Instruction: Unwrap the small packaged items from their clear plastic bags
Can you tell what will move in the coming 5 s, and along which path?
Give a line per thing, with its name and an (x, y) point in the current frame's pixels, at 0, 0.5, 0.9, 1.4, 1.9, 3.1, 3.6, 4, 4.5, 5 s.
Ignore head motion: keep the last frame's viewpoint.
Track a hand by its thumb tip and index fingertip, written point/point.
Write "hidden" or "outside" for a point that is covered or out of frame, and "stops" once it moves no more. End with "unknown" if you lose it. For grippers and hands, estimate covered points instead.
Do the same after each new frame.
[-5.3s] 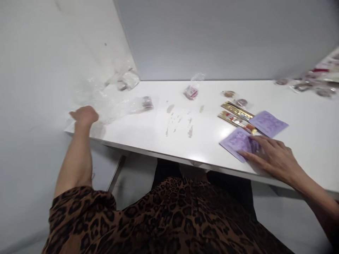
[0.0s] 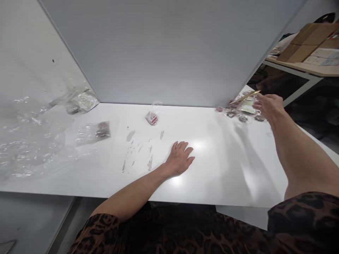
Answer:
small red and white packets: (152, 119) (152, 119) (152, 119) (152, 119) (152, 119) hidden (175, 129) (169, 142) (166, 147) (178, 138)
clear bag for red and white packets: (154, 113) (154, 113) (154, 113) (154, 113) (154, 113) hidden (166, 123) (164, 134) (162, 137) (178, 133)
gold and red sachets: hidden hidden hidden hidden (96, 107) (144, 113) (148, 113) stops
clear bag for gold sachets: hidden hidden hidden hidden (94, 108) (142, 112) (146, 112) stops
clear bag with pale packets: (82, 101) (82, 101) (82, 101) (88, 102) (88, 108) (131, 121) (134, 123) stops
left hand: (192, 157)/(191, 152) (183, 146)/(183, 140) (105, 110)/(99, 100) (88, 105)/(73, 109) (94, 117)/(88, 117) (169, 117)/(166, 117) (158, 118)/(161, 116) (153, 119)/(158, 117) (152, 117)/(156, 115) (172, 120)/(174, 125)

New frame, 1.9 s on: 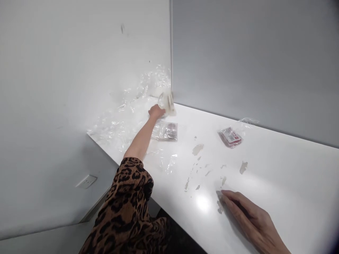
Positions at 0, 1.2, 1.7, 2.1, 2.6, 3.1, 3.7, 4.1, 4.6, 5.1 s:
small red and white packets: (230, 137) hidden (281, 170) (264, 185) (261, 194) (306, 200) (296, 192) (322, 207) (318, 229) (319, 211)
clear bag for red and white packets: (236, 131) hidden (257, 150) (247, 163) (244, 167) (280, 175) (269, 166) (281, 172) (274, 172) (264, 167)
gold and red sachets: (169, 103) (229, 127) (248, 133) stops
clear bag for gold sachets: (168, 103) (226, 124) (246, 131) stops
clear bag with pale packets: (164, 103) (208, 130) (222, 139) stops
left hand: (165, 112)/(160, 110) (267, 144)/(258, 141) (258, 143)/(265, 141) (247, 141)/(258, 142) (245, 138)/(255, 138) (299, 161)/(284, 164) (273, 159)/(274, 167) (305, 169)/(291, 181) (287, 162)/(305, 186) (274, 164)/(282, 171)

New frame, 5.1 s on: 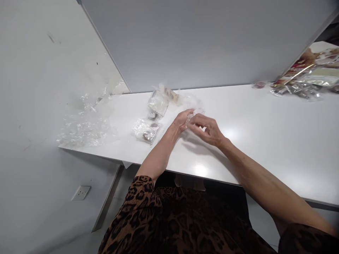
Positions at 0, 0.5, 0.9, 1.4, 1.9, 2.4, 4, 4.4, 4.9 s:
small red and white packets: (200, 117) (203, 111) (201, 125) (197, 135) stops
clear bag for red and white packets: (192, 113) (199, 109) (194, 120) (191, 111) (228, 63) (207, 101) (97, 105) (99, 108) (99, 108)
left hand: (194, 108)/(197, 110) (178, 101)/(192, 97) (177, 102)/(188, 94) (177, 96)/(185, 88) (176, 63)/(188, 47) (181, 89)/(196, 85) (111, 111)/(102, 108) (164, 96)/(164, 104) (183, 102)/(184, 107)
right hand: (189, 125)/(188, 129) (203, 113)/(212, 109) (199, 114)/(209, 107) (200, 110)/(206, 102) (202, 108)/(199, 110) (211, 107)/(208, 107) (193, 117)/(195, 115) (191, 119)/(193, 118) (199, 111)/(201, 111)

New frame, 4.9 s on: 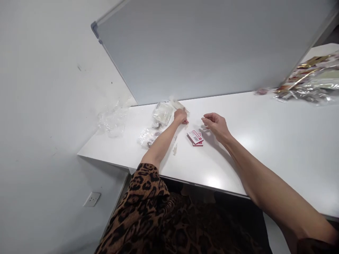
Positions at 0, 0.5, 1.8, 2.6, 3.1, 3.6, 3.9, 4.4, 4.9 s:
gold and red sachets: (179, 107) (213, 111) (201, 113) (209, 117) (206, 115) (205, 119) (205, 120) (212, 134) (217, 129)
clear bag for gold sachets: (179, 107) (212, 109) (188, 117) (189, 117) (196, 118) (186, 121) (187, 118) (189, 121) (177, 119)
left hand: (186, 112)/(188, 116) (201, 126)/(205, 127) (187, 116)/(195, 111) (179, 111)/(187, 105) (193, 116)/(197, 116) (185, 116)/(186, 118) (185, 116)/(186, 118) (186, 116)/(187, 119) (169, 111)/(176, 111)
right hand: (200, 120)/(202, 120) (205, 117)/(212, 115) (204, 115)/(203, 116) (203, 117)/(208, 117) (207, 110)/(206, 116) (220, 105)/(206, 113) (203, 114)/(209, 110) (198, 122)/(202, 120) (209, 124)/(215, 120)

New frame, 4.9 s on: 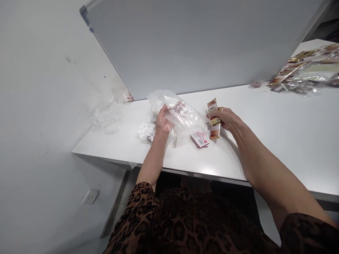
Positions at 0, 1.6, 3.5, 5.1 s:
clear bag for gold sachets: (175, 113) (114, 108) stops
clear bag with dark pink items: (147, 132) (155, 135) (177, 136) (173, 134)
left hand: (166, 104)/(174, 103) (159, 142)/(154, 134) (164, 129)/(174, 124) (160, 140)/(163, 129)
right hand: (206, 116)/(211, 112) (193, 136)/(191, 132) (178, 131)/(194, 102) (180, 139)/(177, 127)

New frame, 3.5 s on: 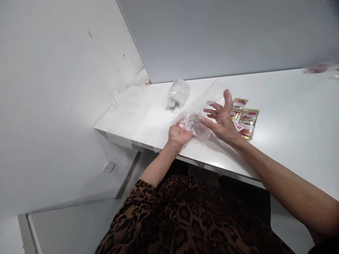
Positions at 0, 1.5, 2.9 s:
clear bag with dark pink items: (196, 123) (191, 121) (179, 117)
left hand: (181, 115)/(193, 111) (175, 126)/(180, 115) (157, 119)/(157, 123)
right hand: (199, 117)/(224, 85) (197, 128)/(195, 115) (230, 116)/(236, 119)

